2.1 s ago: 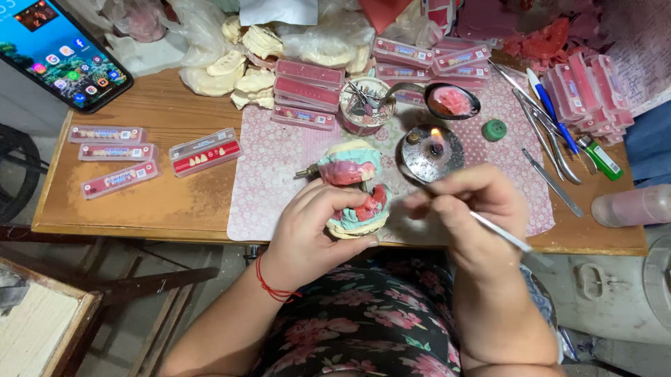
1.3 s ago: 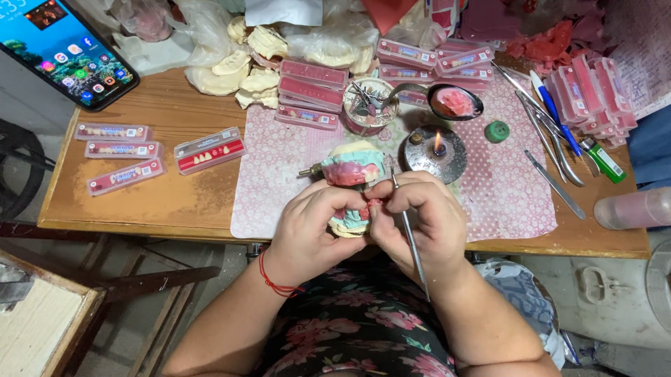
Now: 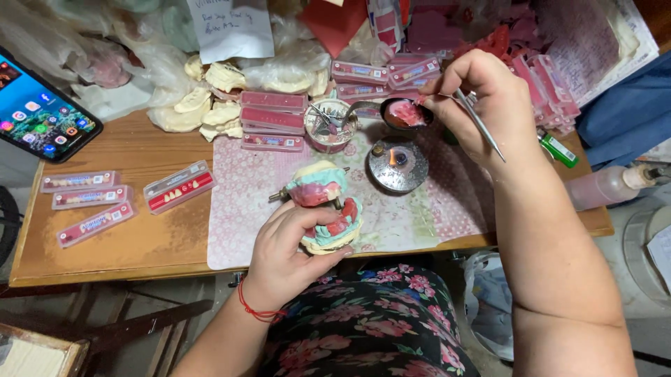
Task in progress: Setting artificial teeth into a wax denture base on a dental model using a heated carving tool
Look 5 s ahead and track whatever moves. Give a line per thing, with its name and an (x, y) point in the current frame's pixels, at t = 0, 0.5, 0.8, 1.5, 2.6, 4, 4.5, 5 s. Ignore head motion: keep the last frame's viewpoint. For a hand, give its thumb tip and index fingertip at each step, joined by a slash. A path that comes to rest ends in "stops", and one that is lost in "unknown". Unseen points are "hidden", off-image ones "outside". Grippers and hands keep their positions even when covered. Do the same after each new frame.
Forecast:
metal wax carving tool: (474, 117) (472, 109) (469, 114) (369, 252) (439, 216) (379, 253) (351, 245) (480, 220)
right hand: (424, 99)/(449, 95) (426, 107)/(450, 99) (425, 96)/(447, 97) (343, 242)/(348, 233) (409, 197)/(433, 199) (347, 245)/(359, 239) (347, 260)/(354, 260) (451, 180)/(432, 158)

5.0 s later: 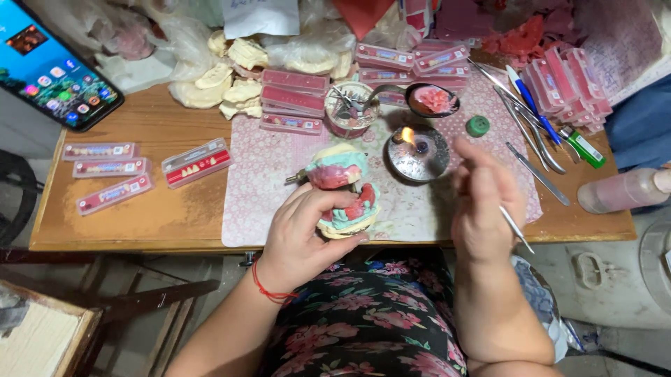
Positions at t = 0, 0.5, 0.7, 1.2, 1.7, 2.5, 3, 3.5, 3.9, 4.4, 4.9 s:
dental model on articulator: (343, 188) (341, 190) (340, 190) (339, 189) (329, 188) (346, 190) stops
metal wax carving tool: (505, 215) (488, 192) (495, 182) (479, 168) (494, 178) stops
plastic torch bottle with pink liquid: (625, 191) (625, 191) (625, 191) (625, 191) (625, 191) (457, 184) stops
left hand: (366, 233)/(351, 202) (363, 225)/(349, 203) (357, 227)/(351, 204) (360, 225)/(350, 200) (355, 226)/(330, 187) (366, 227)/(355, 194) stops
right hand: (479, 172)/(459, 148) (456, 172)/(454, 165) (486, 259)/(499, 136) (484, 179)/(471, 169) (644, 201)/outside (462, 195)/(465, 166) (471, 189)/(462, 165) (478, 187)/(465, 167) stops

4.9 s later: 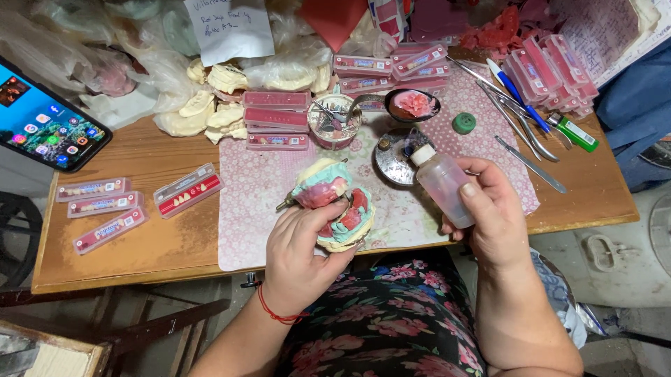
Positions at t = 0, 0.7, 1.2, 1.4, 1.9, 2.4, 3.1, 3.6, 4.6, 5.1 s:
plastic torch bottle with pink liquid: (446, 184) (445, 184) (445, 184) (445, 184) (443, 186) (443, 186) (450, 200) (413, 236) (404, 238) (571, 179)
right hand: (467, 188)/(454, 166) (466, 190)/(455, 168) (465, 190)/(455, 168) (465, 190)/(454, 169) (465, 191)/(453, 168) (462, 189)/(453, 168) (464, 220)/(459, 178) (406, 266)/(420, 217) (393, 266)/(408, 221) (559, 198)/(603, 164)

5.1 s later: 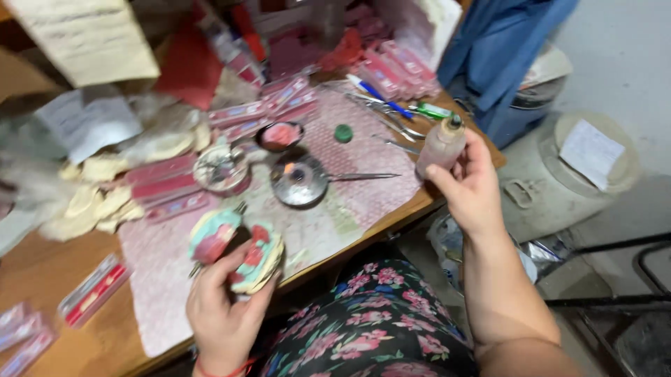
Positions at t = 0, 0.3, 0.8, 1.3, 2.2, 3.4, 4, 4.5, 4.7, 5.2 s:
plastic torch bottle with pink liquid: (441, 149) (461, 130) (468, 129) stops
flat metal scalpel: (396, 146) (396, 146) (396, 146) (400, 153) (340, 249) (293, 277) (303, 278) (300, 280) (290, 274) (328, 270)
left hand: (274, 273)/(241, 254) (270, 264)/(233, 252) (276, 265)/(243, 257) (274, 268)/(244, 255) (276, 260)/(247, 250) (270, 259)/(248, 246) (271, 265)/(250, 248) stops
right hand: (430, 168)/(451, 131) (451, 143)/(470, 113) (426, 157)/(422, 155) (412, 167)/(408, 153) (336, 249)/(325, 234) (274, 270)/(285, 272) (293, 264)/(289, 267) (292, 270)/(288, 268) (296, 267)/(285, 259) (315, 265)/(324, 261)

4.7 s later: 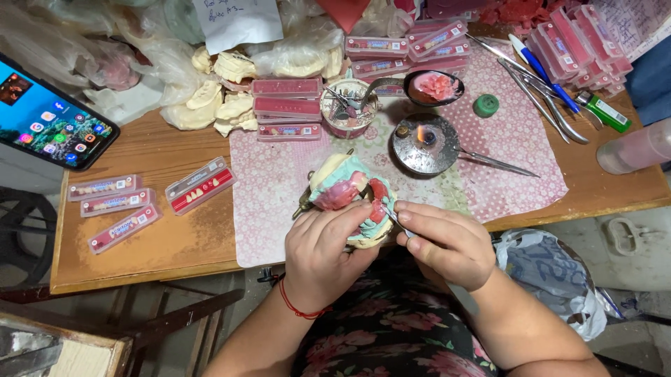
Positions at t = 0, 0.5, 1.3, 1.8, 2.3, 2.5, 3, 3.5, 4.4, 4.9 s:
dental model on articulator: (351, 198) (351, 198) (349, 194) (350, 195) (340, 197) (341, 191) (346, 191) (347, 180) stops
flat metal scalpel: (421, 251) (476, 265) (439, 272) (445, 269) (553, 178) (540, 135) (511, 139) (521, 145) stops
clear pink case of artificial teeth: (124, 228) (124, 228) (124, 228) (124, 228) (124, 228) (124, 228) (124, 228) (124, 228) (178, 242) (184, 235)
left hand: (380, 228)/(371, 207) (379, 232)/(370, 209) (378, 235)/(370, 204) (375, 236)/(368, 206) (357, 245)/(350, 215) (349, 241)/(350, 206) (358, 243)/(345, 204) (191, 273)/(186, 310) (166, 267)/(151, 251) (174, 266)/(151, 236)
right hand: (406, 239)/(401, 228) (432, 246)/(446, 246) (399, 244)/(409, 251) (411, 242)/(407, 227) (558, 183)/(559, 138) (554, 146)/(555, 128) (533, 139)/(532, 130) (401, 275)/(376, 272) (187, 250)/(168, 233) (189, 222)/(182, 215)

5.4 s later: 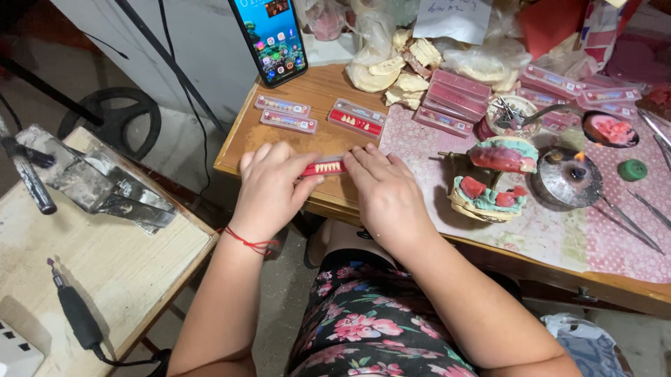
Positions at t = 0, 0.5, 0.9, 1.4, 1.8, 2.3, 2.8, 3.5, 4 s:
clear pink case of artificial teeth: (326, 165) (338, 158) (341, 156) (351, 151) (329, 147) stops
dark rotary handpiece: (77, 313) (77, 313) (77, 313) (77, 313) (77, 313) (77, 313) (25, 309) (227, 263) (250, 258)
small artificial tooth: hidden hidden hidden hidden (364, 233) (280, 312) hidden hidden hidden
left hand: (319, 181)/(320, 160) (335, 169)/(332, 160) (338, 172)/(334, 162) (343, 166)/(341, 158) (364, 232)/(360, 230) (269, 320)/(269, 315) (76, 312)/(83, 310) (130, 330)/(130, 325) (52, 344)/(56, 341)
right hand: (357, 179)/(346, 158) (346, 196)/(349, 155) (346, 199)/(353, 155) (347, 198)/(362, 150) (365, 227)/(356, 233) (280, 297)/(295, 309) (202, 335)/(252, 305) (204, 268)/(220, 281) (237, 236)/(236, 260)

